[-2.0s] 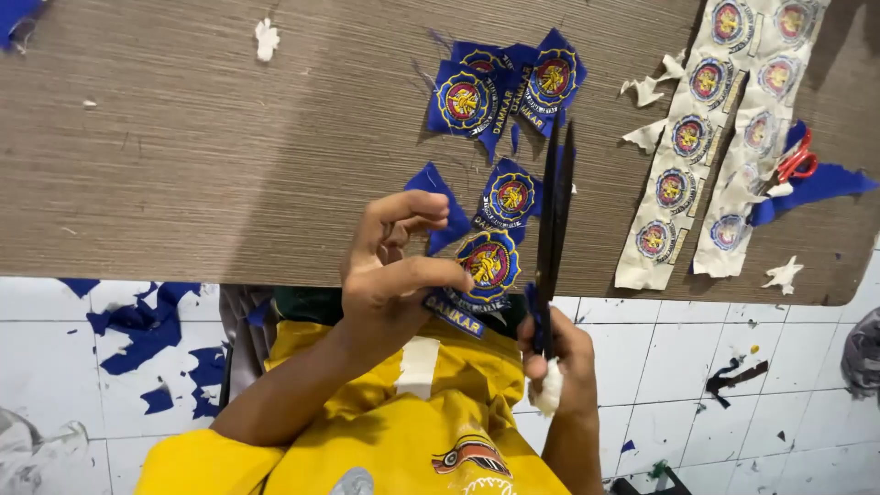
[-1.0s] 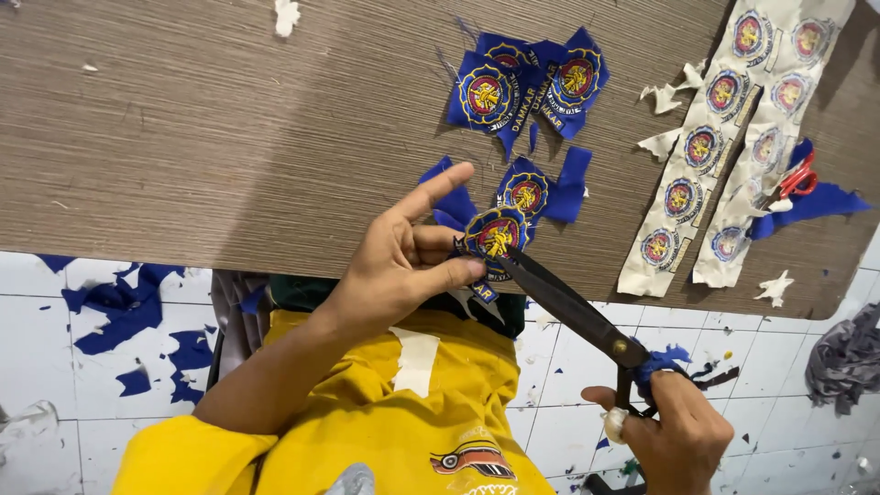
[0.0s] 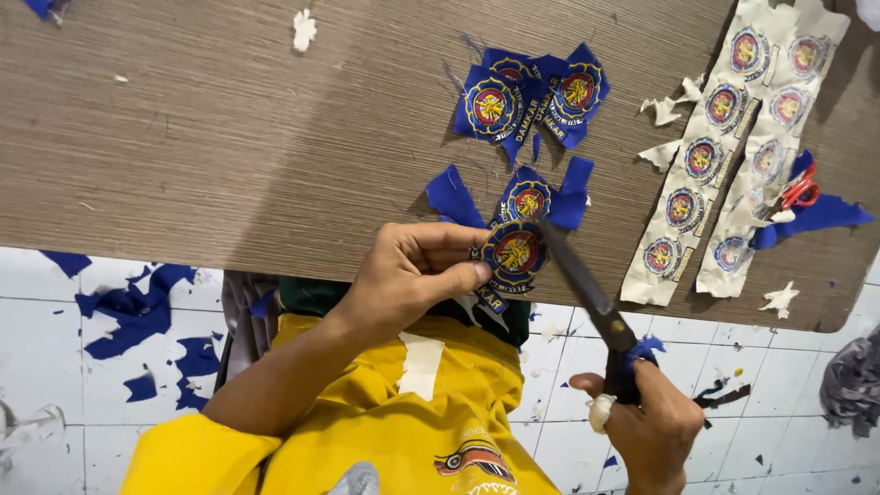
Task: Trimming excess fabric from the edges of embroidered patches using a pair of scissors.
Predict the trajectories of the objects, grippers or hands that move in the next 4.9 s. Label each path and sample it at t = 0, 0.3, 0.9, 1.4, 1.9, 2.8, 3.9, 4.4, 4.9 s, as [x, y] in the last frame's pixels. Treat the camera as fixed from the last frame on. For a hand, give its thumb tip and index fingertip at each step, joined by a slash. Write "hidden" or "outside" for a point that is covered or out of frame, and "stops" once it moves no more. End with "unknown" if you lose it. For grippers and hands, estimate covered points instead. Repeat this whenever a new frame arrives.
large black scissors: [615, 330] [597, 330] [674, 243] [666, 232] [657, 233] [550, 267] [638, 256] [632, 253] [572, 289]
trimmed embroidered patch: [512, 258] [508, 251] [529, 284] [523, 279] [523, 284] [486, 267] [519, 302] [515, 310] [477, 289]
left hand: [485, 273]/[496, 239] [485, 272]/[500, 238] [532, 306]/[537, 261] [485, 266]/[493, 239] [487, 268]/[508, 230] [476, 242]/[489, 236] [481, 311]/[497, 294] [421, 223]/[428, 191] [489, 281]/[495, 264]
right hand: [574, 373]/[629, 401] [558, 373]/[625, 391] [538, 297]/[569, 303] [534, 286]/[560, 297] [538, 288]/[559, 295] [505, 329]/[502, 326] [528, 321]/[552, 321] [530, 323]/[555, 322] [572, 401]/[533, 341]

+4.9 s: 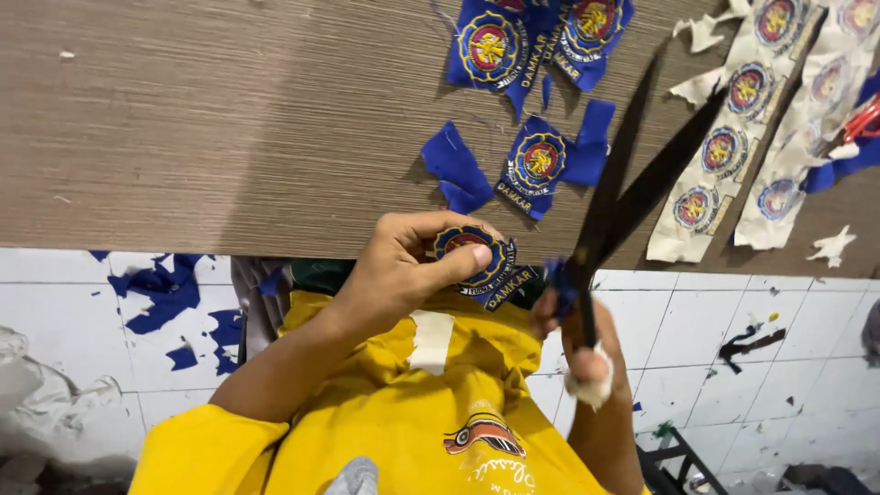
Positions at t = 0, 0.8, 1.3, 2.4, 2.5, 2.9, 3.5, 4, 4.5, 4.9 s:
large black scissors: [587, 253] [533, 311] [529, 312] [521, 321] [522, 321] [524, 317] [525, 314] [521, 314] [530, 300] [569, 289]
trimmed embroidered patch: [477, 261] [472, 253] [467, 256] [472, 256] [473, 255] [468, 253] [463, 249] [462, 247] [461, 245] [460, 211]
left hand: [490, 253]/[497, 232] [495, 253]/[491, 239] [495, 251]/[480, 255] [503, 248]/[479, 260] [504, 248]/[478, 260] [501, 247]/[481, 257] [494, 236]/[481, 247] [490, 234]/[475, 246] [486, 233]/[488, 224] [447, 193]/[485, 164]
right hand: [587, 375]/[545, 309] [574, 425]/[537, 392] [557, 427]/[532, 395] [542, 419]/[519, 393] [542, 419]/[519, 394] [540, 417]/[525, 390] [535, 419]/[523, 387] [528, 414]/[521, 389] [528, 396]/[529, 380] [565, 401]/[524, 339]

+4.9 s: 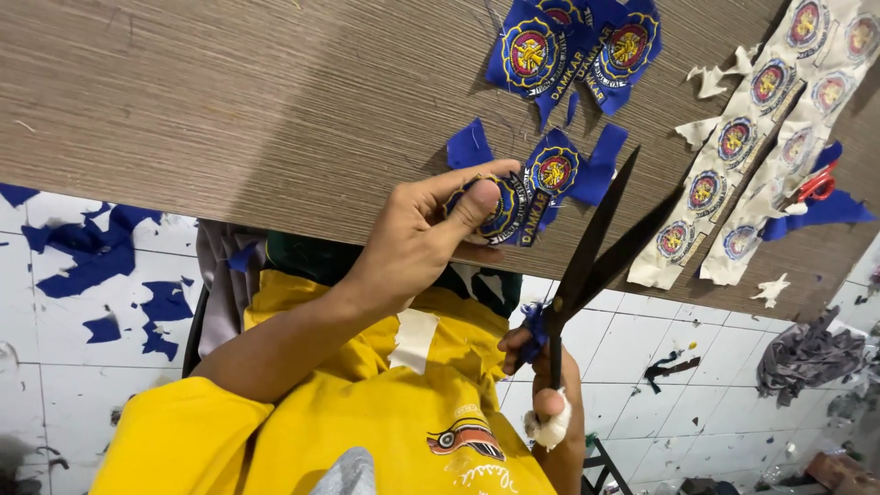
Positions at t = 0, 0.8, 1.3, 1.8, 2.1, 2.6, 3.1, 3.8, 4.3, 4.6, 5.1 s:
large black scissors: [565, 300] [523, 306] [526, 304] [526, 302] [526, 302] [524, 303] [520, 308] [527, 314] [526, 307] [525, 304] [523, 311]
trimmed embroidered patch: [495, 209] [505, 224] [501, 226] [498, 225] [494, 223] [492, 218] [491, 216] [493, 213] [501, 220] stops
left hand: [493, 189]/[521, 167] [518, 247]/[512, 203] [513, 248]/[514, 202] [511, 243]/[515, 195] [510, 239]/[514, 193] [508, 234]/[513, 188] [504, 229]/[499, 198] [507, 224]/[510, 193] [517, 239]/[515, 197] [513, 235]/[501, 203] [511, 232]/[477, 206]
right hand: [557, 408]/[511, 344] [537, 407]/[496, 378] [545, 412]/[506, 378] [531, 404]/[510, 381] [531, 403]/[510, 381] [523, 402]/[509, 381] [527, 401]/[499, 391] [548, 416]/[505, 384] [544, 408]/[506, 377] [543, 408]/[503, 376] [542, 411]/[508, 390]

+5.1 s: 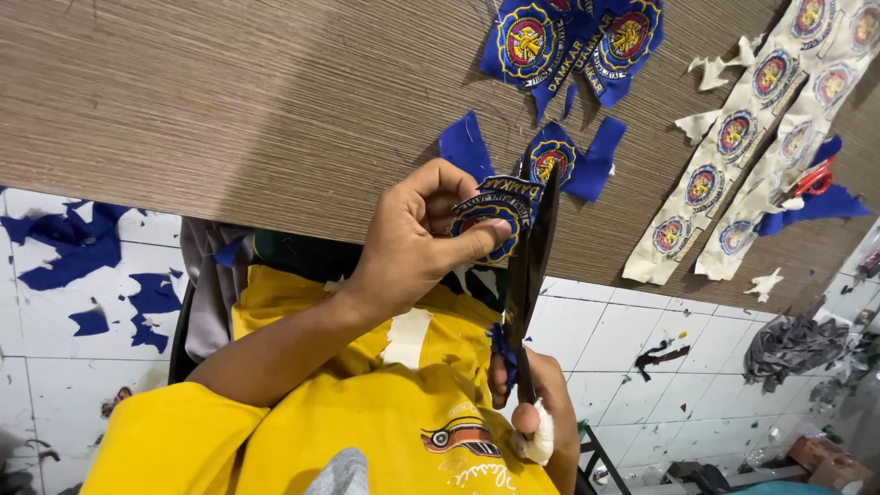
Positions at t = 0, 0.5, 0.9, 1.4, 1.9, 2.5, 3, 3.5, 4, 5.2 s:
large black scissors: [517, 311] [521, 314] [525, 314] [591, 271] [753, 244] [721, 243] [708, 241] [689, 229] [583, 270] [591, 315]
trimmed embroidered patch: [491, 219] [489, 221] [489, 222] [497, 237] [499, 270] [516, 260] [515, 266] [516, 276] [484, 242] [490, 240]
left hand: [506, 231]/[471, 205] [504, 233]/[473, 205] [504, 230]/[474, 206] [512, 250]/[498, 211] [515, 274]/[509, 257] [462, 230]/[480, 219] [497, 231]/[511, 221] [511, 284]/[519, 262] [480, 227]/[490, 209] [489, 234]/[500, 220]
right hand: [536, 415]/[501, 390] [541, 417]/[509, 394] [538, 417]/[512, 395] [557, 364]/[540, 335] [609, 253]/[625, 280] [548, 262]/[584, 272] [550, 257]/[578, 274] [541, 258]/[565, 269] [595, 386]/[537, 325] [618, 416]/[561, 377]

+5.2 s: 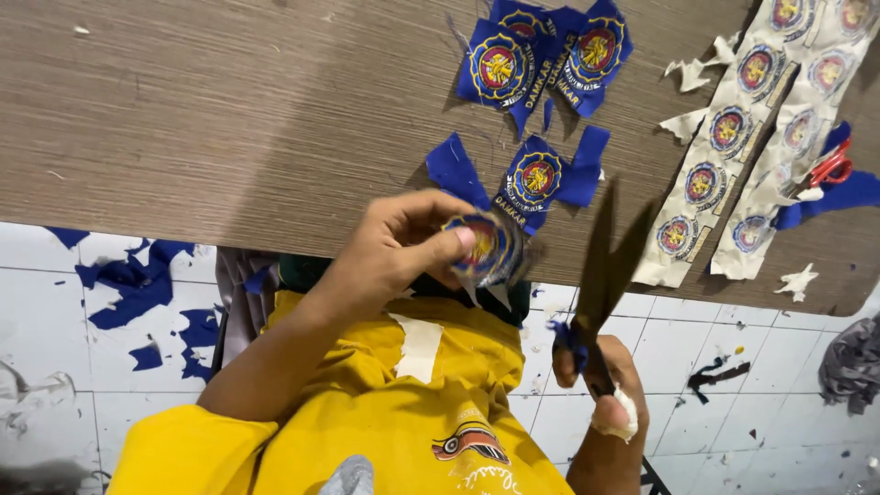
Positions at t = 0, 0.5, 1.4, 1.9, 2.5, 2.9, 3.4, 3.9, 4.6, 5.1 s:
large black scissors: [588, 313] [623, 299] [572, 277] [620, 255] [729, 257] [617, 236] [551, 303] [535, 305] [529, 294] [539, 286]
trimmed embroidered patch: [484, 247] [452, 131] outside stops
embroidered patch on blue fabric: [533, 180] [533, 180] [538, 185] [519, 281] [580, 220] [552, 137] [524, 127] [546, 101] [570, 139] [575, 148]
left hand: [471, 238]/[483, 226] [448, 104]/[429, 43] [521, 221]/[537, 153] [536, 259]/[519, 282] [566, 264]/[598, 234] [543, 188]/[554, 142] [541, 170]/[548, 138] [542, 153]/[530, 105] [543, 169]/[552, 94] [544, 168]/[555, 101]
right hand: [617, 411]/[566, 379] [563, 366]/[559, 337] [556, 351]/[522, 331] [569, 337]/[544, 311] [586, 238]/[601, 260] [561, 306]/[542, 294] [546, 379]/[519, 368] [526, 371]/[505, 368] [531, 369]/[498, 354] [542, 368]/[518, 358]

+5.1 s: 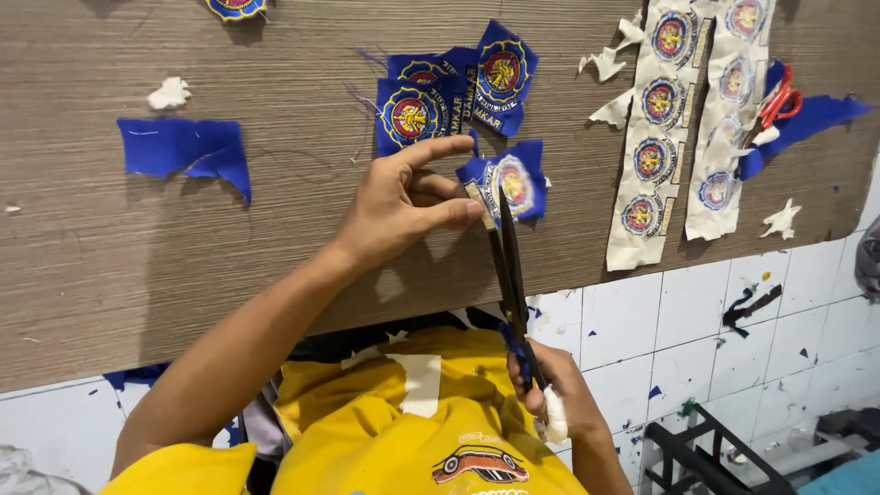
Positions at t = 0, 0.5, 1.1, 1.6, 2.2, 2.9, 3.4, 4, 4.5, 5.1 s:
large black scissors: [516, 309] [512, 300] [512, 303] [511, 300] [506, 301] [504, 296] [504, 302] [525, 294] [513, 313] [514, 313]
embroidered patch on blue fabric: [503, 184] [489, 198] [495, 198] [486, 201] [487, 195] [494, 201] [491, 186] [490, 181] [497, 214] [494, 221]
left hand: [478, 213]/[473, 143] [478, 224]/[478, 155] [476, 224]/[473, 161] [475, 222]/[469, 164] [476, 224]/[470, 158] [479, 232]/[473, 155] [475, 214]/[474, 150] [473, 211]/[468, 208] [471, 228]/[437, 183] [473, 236]/[430, 189]
right hand: [532, 396]/[515, 381] [529, 394]/[516, 377] [534, 394]/[518, 376] [528, 392]/[517, 377] [511, 386]/[509, 378] [529, 388]/[507, 370] [529, 387]/[497, 376] [535, 385]/[516, 373] [550, 402]/[522, 387] [546, 402]/[522, 387]

